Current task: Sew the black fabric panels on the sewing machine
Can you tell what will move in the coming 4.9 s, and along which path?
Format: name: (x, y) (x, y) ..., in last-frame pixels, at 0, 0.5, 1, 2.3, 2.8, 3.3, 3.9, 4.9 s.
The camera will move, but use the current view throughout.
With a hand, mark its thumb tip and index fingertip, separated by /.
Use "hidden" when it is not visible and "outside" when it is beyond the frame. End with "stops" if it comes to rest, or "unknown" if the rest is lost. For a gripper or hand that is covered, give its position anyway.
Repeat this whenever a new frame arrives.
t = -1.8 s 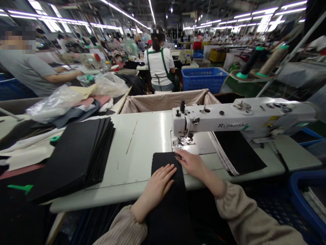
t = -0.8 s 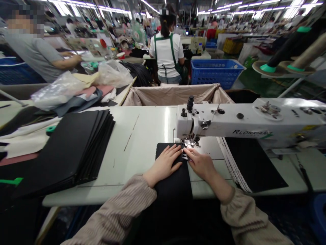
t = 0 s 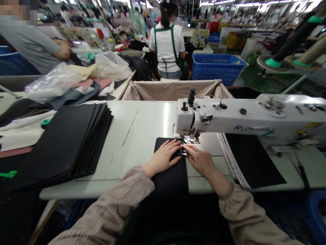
black fabric panel: (170, 180) (170, 173) (170, 161) (168, 128) (168, 122) (167, 121) (168, 121) (162, 124)
left hand: (180, 158)/(184, 146) (178, 156)/(184, 150) (177, 156)/(183, 151) (176, 154)/(181, 148) (176, 150)/(180, 143) (177, 148)/(180, 140) (176, 148)/(180, 140) (171, 138)/(167, 132)

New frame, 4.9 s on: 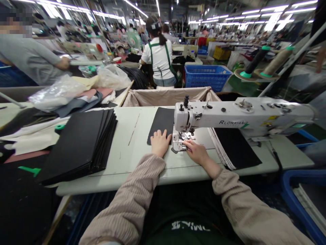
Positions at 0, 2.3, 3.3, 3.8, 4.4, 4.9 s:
black fabric panel: (162, 125) (63, 126) (77, 142) stops
black fabric panel: (236, 148) (238, 150) (163, 185) (171, 173) (172, 170) (172, 170)
small thread snips: (185, 148) (243, 169) (202, 155) (182, 148) stops
left hand: (170, 136)/(167, 131) (78, 136)/(71, 136) (165, 169)/(168, 157) (178, 156)/(180, 145) stops
right hand: (188, 149)/(182, 143) (239, 170)/(235, 161) (180, 148)/(175, 139) (186, 149)/(181, 141) stops

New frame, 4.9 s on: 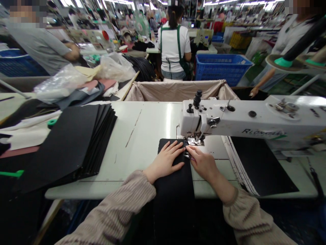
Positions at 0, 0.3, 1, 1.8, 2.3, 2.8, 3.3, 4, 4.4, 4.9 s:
black fabric panel: (174, 184) (173, 182) (173, 166) (173, 145) (172, 134) (171, 127) (171, 122) (169, 122) (169, 121) (147, 143)
left hand: (183, 164)/(187, 149) (183, 162)/(187, 150) (181, 159)/(186, 152) (179, 158)/(185, 152) (178, 157)/(185, 151) (179, 155)/(184, 149) (180, 153)/(183, 142) (179, 150)/(183, 140) (179, 150)/(182, 139) (147, 157)/(148, 147)

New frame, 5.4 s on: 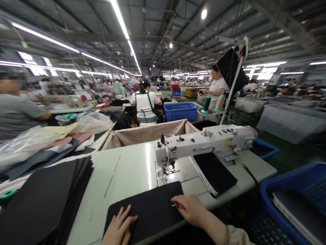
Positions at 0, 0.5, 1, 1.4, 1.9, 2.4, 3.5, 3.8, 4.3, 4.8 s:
black fabric panel: (146, 212) (159, 208) (161, 207) (160, 207) (155, 202) (157, 211) (159, 229) (33, 187) (34, 213) (35, 209)
small thread snips: (176, 205) (212, 208) (211, 222) (201, 217) (198, 212) (203, 191) (197, 183) (189, 185) (184, 173) (180, 165)
right hand: (178, 209)/(170, 202) (208, 207)/(209, 209) (209, 224)/(211, 226) (202, 223)/(205, 228) (196, 217)/(194, 209) (195, 189)/(192, 189) (190, 190)/(190, 187) (182, 191)/(182, 188) (179, 175)/(178, 178) (173, 166)/(173, 171)

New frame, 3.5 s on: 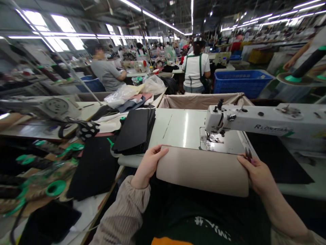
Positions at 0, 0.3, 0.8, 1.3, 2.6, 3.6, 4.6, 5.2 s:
black fabric panel: (202, 170) (135, 113) (133, 129) stops
black fabric panel: (279, 159) (279, 159) (279, 159) (279, 159) (226, 173) (195, 169) (200, 166) (200, 165)
small thread snips: (249, 155) (237, 154) (235, 142) (232, 134) hidden (210, 147) stops
left hand: (168, 148)/(170, 147) (112, 107)/(109, 99) (149, 147)/(150, 140) (154, 152)/(155, 143) (225, 166)/(224, 156) (203, 157)/(206, 145) unknown
right hand: (239, 158)/(236, 156) (229, 155)/(227, 153) (229, 142)/(225, 145) (224, 131)/(221, 137) (218, 201)/(215, 196) (214, 149)/(208, 140) stops

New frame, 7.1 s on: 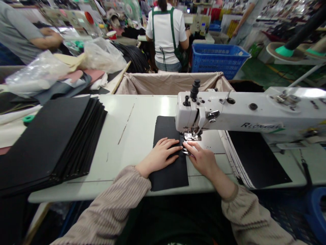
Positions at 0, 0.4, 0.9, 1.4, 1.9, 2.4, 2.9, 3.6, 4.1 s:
black fabric panel: (169, 151) (169, 140) (168, 128) (167, 122) (166, 116) (166, 117) (166, 117) (148, 164) (169, 173)
small thread snips: (186, 152) (186, 152) (186, 151) (186, 151) (187, 152) (186, 152) (187, 151) (208, 164) (229, 189)
left hand: (177, 156)/(183, 148) (177, 155)/(183, 148) (177, 153)/(183, 147) (176, 152)/(181, 143) (178, 150)/(180, 137) (179, 150)/(180, 136) (178, 150)/(178, 135) (124, 188)/(133, 179) (202, 193)/(208, 179)
right hand: (190, 154)/(184, 144) (190, 154)/(184, 143) (190, 154)/(184, 143) (191, 154)/(185, 144) (191, 154)/(185, 143) (191, 153)/(185, 143) (191, 153)/(185, 143) (207, 168)/(202, 159) (226, 193)/(225, 190)

